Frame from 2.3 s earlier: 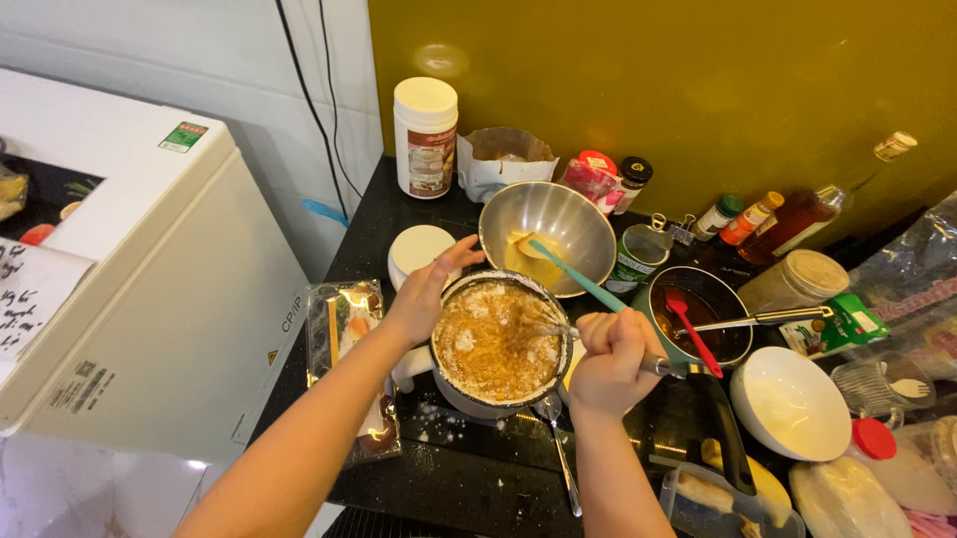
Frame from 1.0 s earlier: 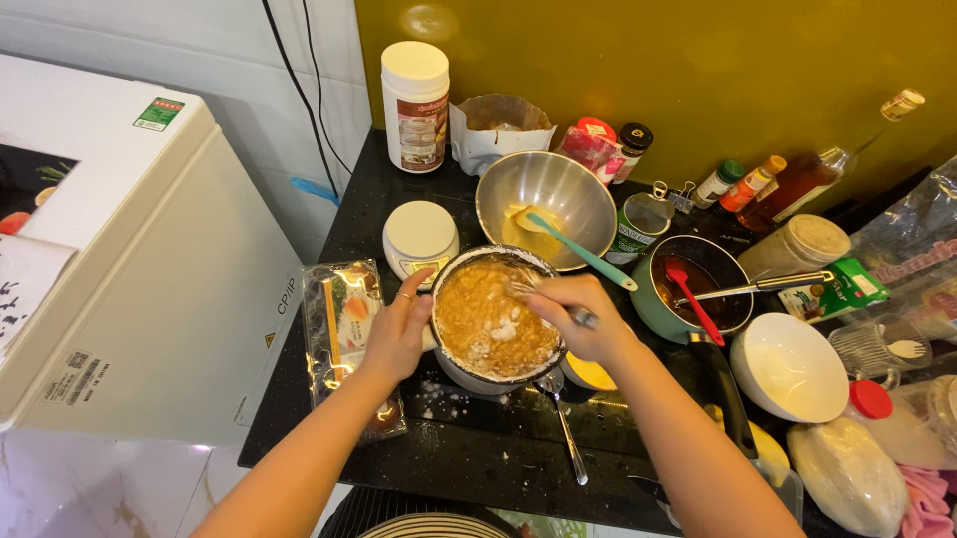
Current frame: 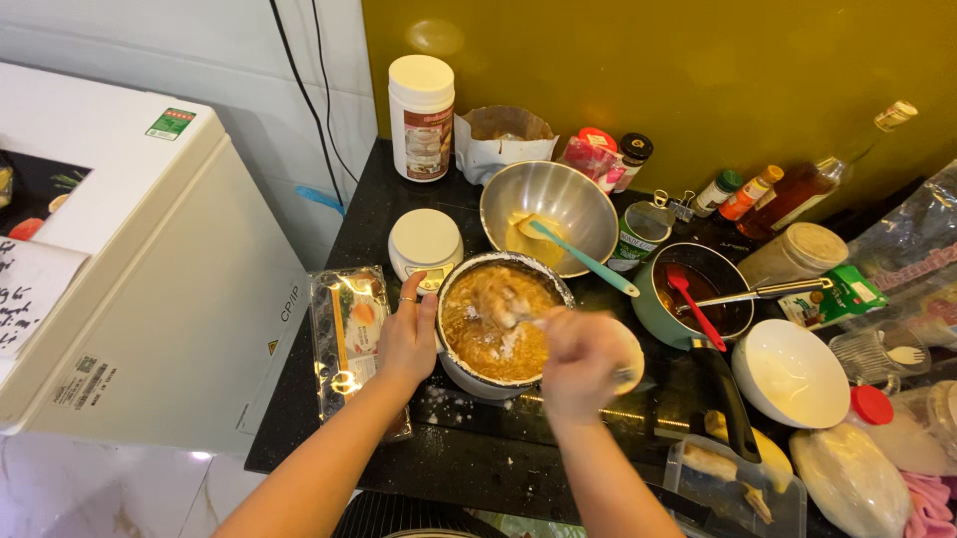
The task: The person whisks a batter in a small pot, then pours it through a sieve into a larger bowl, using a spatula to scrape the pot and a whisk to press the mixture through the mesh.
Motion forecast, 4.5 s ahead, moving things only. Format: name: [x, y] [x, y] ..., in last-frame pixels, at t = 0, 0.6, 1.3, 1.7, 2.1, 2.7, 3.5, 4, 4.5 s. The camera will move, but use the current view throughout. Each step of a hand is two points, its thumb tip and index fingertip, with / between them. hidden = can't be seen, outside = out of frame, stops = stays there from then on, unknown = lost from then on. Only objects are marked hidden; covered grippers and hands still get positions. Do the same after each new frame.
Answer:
metal whisk: [535, 320] [537, 340] [555, 306] [554, 362] [580, 322] [570, 300] [538, 297] [570, 310] [554, 332]
right hand: [596, 315]/[580, 347] [556, 316]/[552, 350] [558, 292]/[560, 323] [609, 321]/[600, 361] [688, 300]/[658, 339] [625, 263]/[599, 298] [523, 271]/[546, 304] [549, 291]/[557, 315] [620, 290]/[601, 316]

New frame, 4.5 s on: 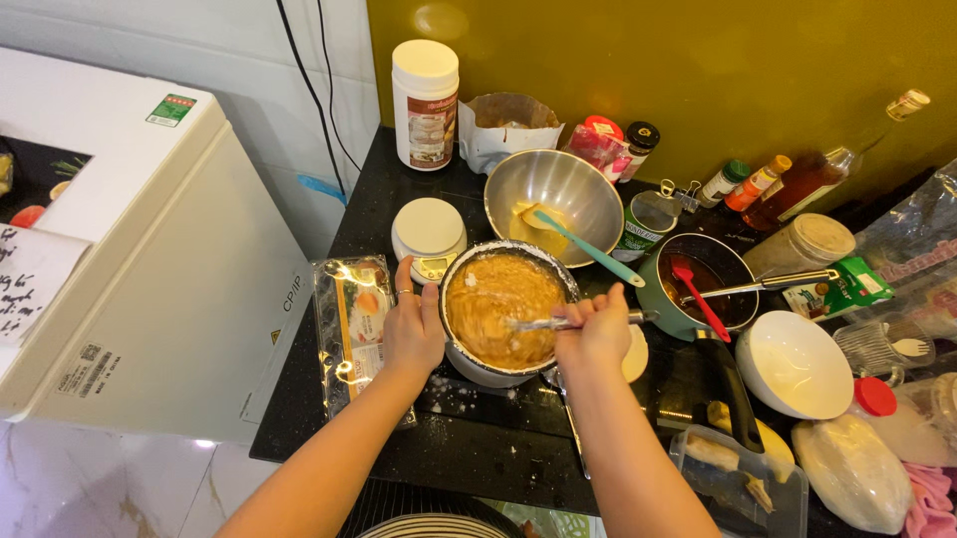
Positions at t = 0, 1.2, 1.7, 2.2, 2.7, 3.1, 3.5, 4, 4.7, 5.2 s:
metal whisk: [556, 323] [571, 319] [571, 284] [561, 356] [576, 320] [578, 318] [563, 310] [554, 332] [571, 322] [590, 319]
left hand: [431, 283]/[407, 257] [425, 291]/[411, 264] [428, 289]/[411, 262] [427, 287]/[413, 263] [431, 292]/[416, 266] [436, 293]/[417, 264] [439, 293]/[421, 266] [433, 290]/[421, 264] [444, 296]/[430, 268] [443, 293]/[426, 270]
right hand: [624, 281]/[604, 306] [656, 293]/[634, 335] [627, 269]/[616, 301] [618, 322]/[608, 363] [685, 310]/[647, 346] [693, 325]/[658, 359] [560, 300]/[567, 326] [625, 309]/[612, 333] [642, 321]/[624, 354] [635, 291]/[635, 333]

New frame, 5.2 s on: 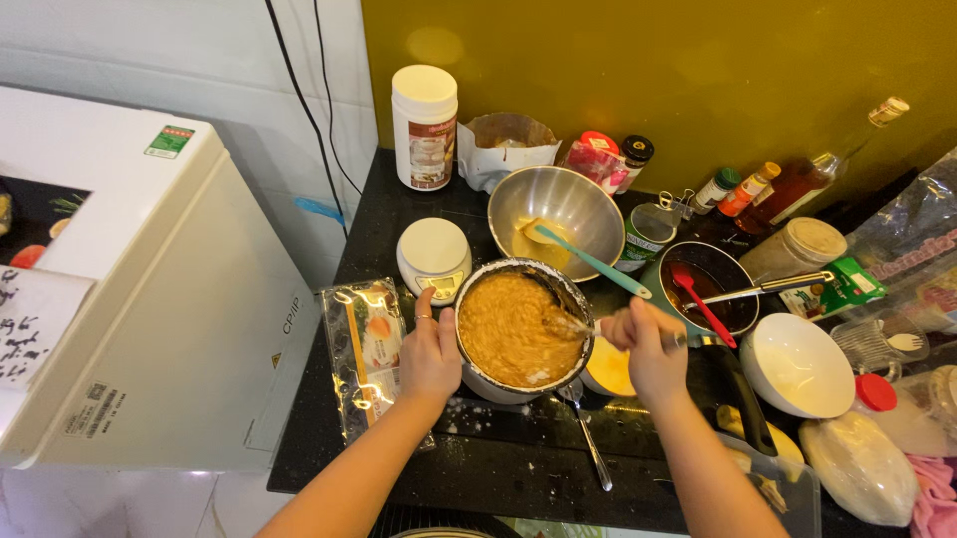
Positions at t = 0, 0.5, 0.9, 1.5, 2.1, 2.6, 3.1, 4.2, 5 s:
metal whisk: [595, 329] [572, 352] [603, 358] [505, 349] hidden hidden hidden hidden hidden
left hand: [448, 310]/[429, 287] [444, 306]/[426, 284] [449, 309]/[436, 285] [433, 291]/[433, 276] outside outside outside outside unknown
right hand: [638, 299]/[640, 340] [656, 340]/[639, 362] [692, 353]/[649, 384] [460, 374]/[486, 366] outside outside unknown

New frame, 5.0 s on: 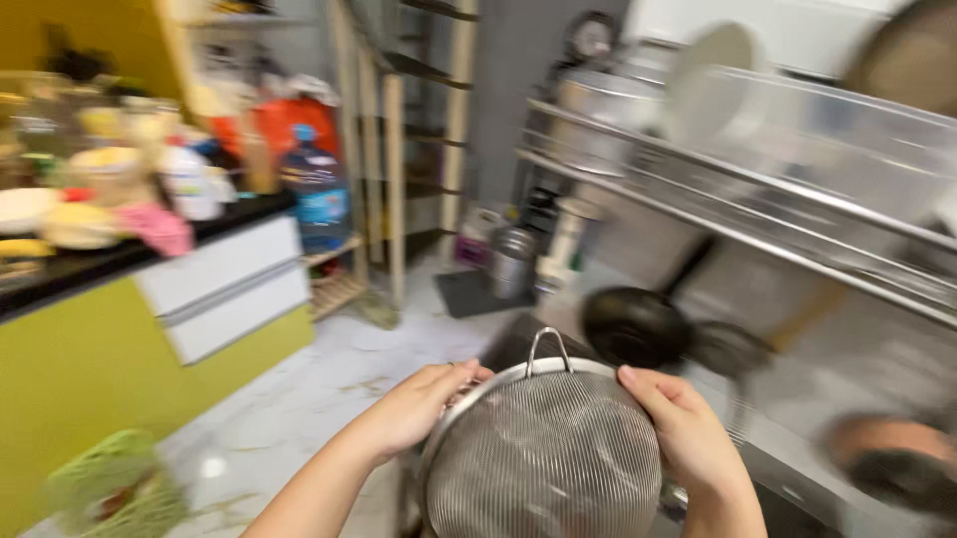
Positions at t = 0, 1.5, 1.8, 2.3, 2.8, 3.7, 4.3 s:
round metal mesh sieve: [544, 456] outside outside outside outside stops
left hand: [469, 365]/[491, 384] outside outside outside outside outside outside
right hand: [632, 370]/[607, 389] outside outside [15, 256]/[44, 258] [28, 257]/[37, 263] outside outside/[8, 282]

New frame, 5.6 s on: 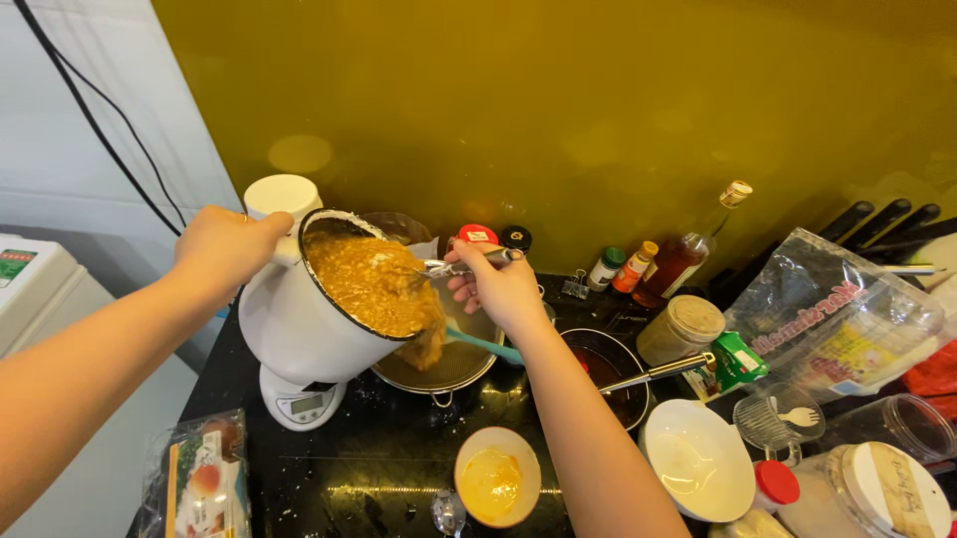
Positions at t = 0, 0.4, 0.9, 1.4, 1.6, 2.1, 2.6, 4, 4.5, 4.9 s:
small white pot with dark interior: [336, 299] [324, 294] [334, 277] [350, 270] [351, 278] [308, 369] [296, 373] [327, 353] stops
metal whisk: [449, 267] [465, 277] [455, 362] [427, 467] stops
teal spatula: [486, 345] [486, 345] [486, 345] [486, 345] [486, 345] [486, 345] [486, 345] [456, 342] [398, 352] [408, 338]
round metal mesh sieve: [441, 351] [441, 351] [441, 351] [441, 351] [425, 351] [397, 411] [394, 420] stops
stainless steel mixing bowl: [441, 356] [441, 356] [441, 356] [441, 356] [425, 357] [397, 417] [394, 427] stops
left hand: [281, 227]/[264, 260] [310, 215]/[276, 224] [352, 206]/[321, 218] [379, 221]/[346, 230] [377, 237]/[344, 241] [352, 294]/[311, 304] [331, 292]/[297, 296] [343, 296]/[319, 296] [338, 287]/[319, 286] [331, 285]/[309, 286]
right hand: [461, 246]/[450, 263] [495, 261]/[476, 267] [449, 375]/[463, 362] [442, 384]/[432, 396] [428, 407]/[420, 418] [410, 479]/[403, 497] [520, 492]/[543, 465] [498, 372]/[494, 352] [471, 355]/[457, 332] [483, 343]/[474, 325]

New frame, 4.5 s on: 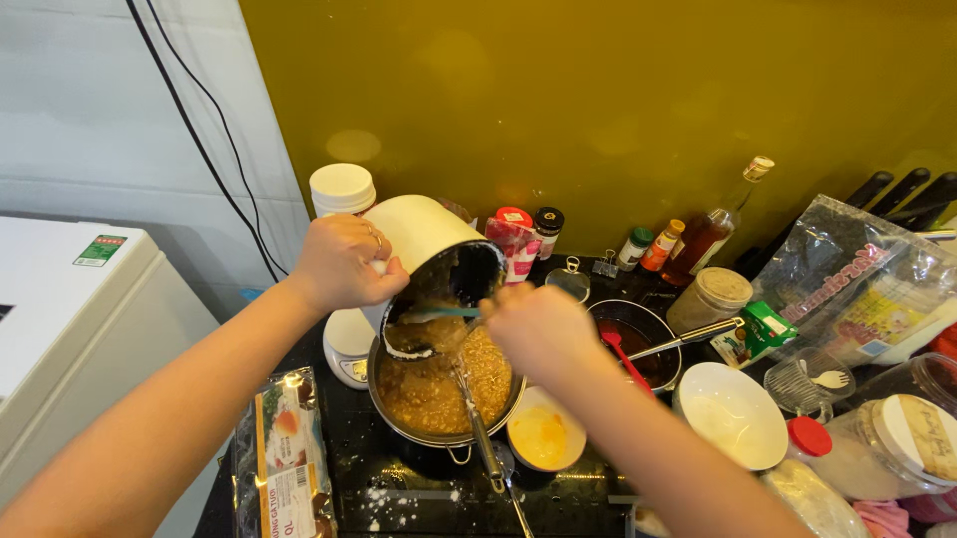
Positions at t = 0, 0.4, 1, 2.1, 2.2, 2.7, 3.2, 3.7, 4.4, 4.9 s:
small white pot with dark interior: [429, 276] [423, 277] [419, 269] [427, 255] [431, 255] [436, 258] [410, 272] [401, 261] [396, 259] [425, 269]
teal spatula: [452, 312] [461, 300] [469, 280] [506, 317] [515, 310] [480, 361] [478, 380] [487, 347] [529, 366] [508, 311]
left hand: [390, 263]/[372, 263] [383, 262]/[364, 263] [379, 262]/[358, 266] [407, 295]/[383, 299] [410, 304]/[385, 308] [403, 306]/[381, 308] [376, 257]/[356, 264] [330, 222]/[323, 239] [305, 237]/[308, 256] [341, 251]/[344, 254]
right hand: [512, 324]/[498, 304] [523, 312]/[513, 297] [530, 293]/[528, 290] [529, 362]/[535, 336] [541, 357]/[544, 321] [554, 406]/[537, 378] [535, 412]/[530, 399] [548, 411]/[533, 364] [564, 417]/[551, 424] [541, 368]/[523, 373]

